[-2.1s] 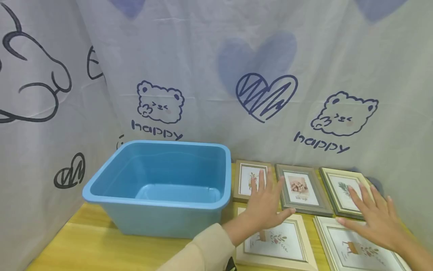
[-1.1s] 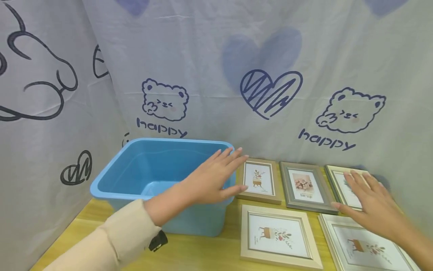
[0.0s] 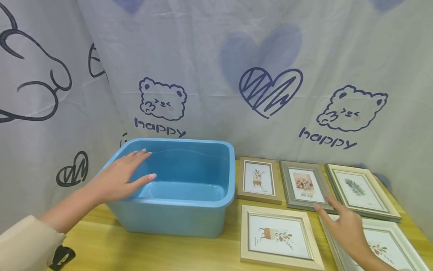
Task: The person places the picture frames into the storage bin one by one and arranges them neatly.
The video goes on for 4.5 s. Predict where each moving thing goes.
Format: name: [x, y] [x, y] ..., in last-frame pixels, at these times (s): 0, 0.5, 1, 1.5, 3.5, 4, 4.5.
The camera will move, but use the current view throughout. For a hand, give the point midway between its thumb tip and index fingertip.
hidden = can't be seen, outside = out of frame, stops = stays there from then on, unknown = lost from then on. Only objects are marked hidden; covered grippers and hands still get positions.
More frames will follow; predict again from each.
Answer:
left hand: [155, 163] [129, 171] [117, 176] [110, 179] [115, 176] stops
right hand: [313, 197] [309, 215] [306, 225] [305, 230] [308, 232] [312, 237] [313, 235]

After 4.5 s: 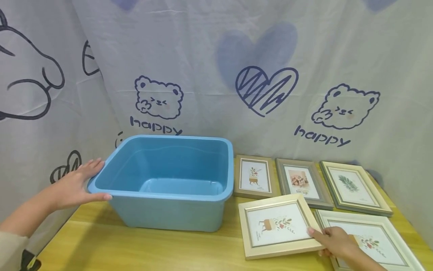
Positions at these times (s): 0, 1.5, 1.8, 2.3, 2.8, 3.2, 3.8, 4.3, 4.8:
light wood picture frame with deer print: [279, 226] [282, 213] [281, 210] [279, 205] [283, 204] [284, 197] [281, 181] [274, 158] [259, 135]
right hand: [308, 231] [310, 203] [306, 200] [293, 194] [292, 188] [293, 178] [292, 162] [289, 137] [276, 113]

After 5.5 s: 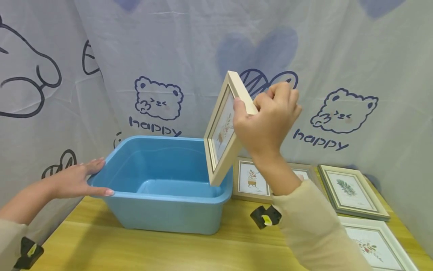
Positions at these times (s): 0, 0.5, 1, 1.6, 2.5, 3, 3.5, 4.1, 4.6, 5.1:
light wood picture frame with deer print: [227, 127] [220, 140] [220, 153] [218, 165] [215, 170] [219, 174] stops
right hand: [245, 107] [233, 122] [228, 140] [225, 153] [222, 167] [222, 174] [221, 177] [231, 165] [264, 163] [286, 171]

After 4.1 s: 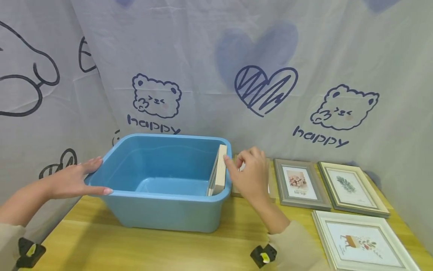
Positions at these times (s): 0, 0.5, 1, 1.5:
right hand: [229, 164] [263, 162] [285, 169] [316, 179]

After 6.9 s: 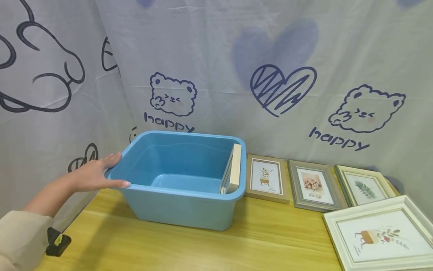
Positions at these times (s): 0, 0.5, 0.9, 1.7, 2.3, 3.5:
white picture frame with deer print: hidden hidden hidden [366, 218] [357, 213] [342, 186]

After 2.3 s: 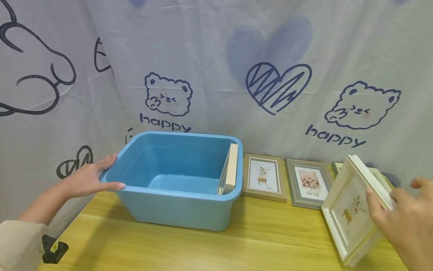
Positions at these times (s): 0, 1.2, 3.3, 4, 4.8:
white picture frame with deer print: [354, 210] [338, 183] [254, 106] [224, 122] [215, 149]
right hand: [372, 188] [359, 163] [275, 88] [243, 106] [225, 140]

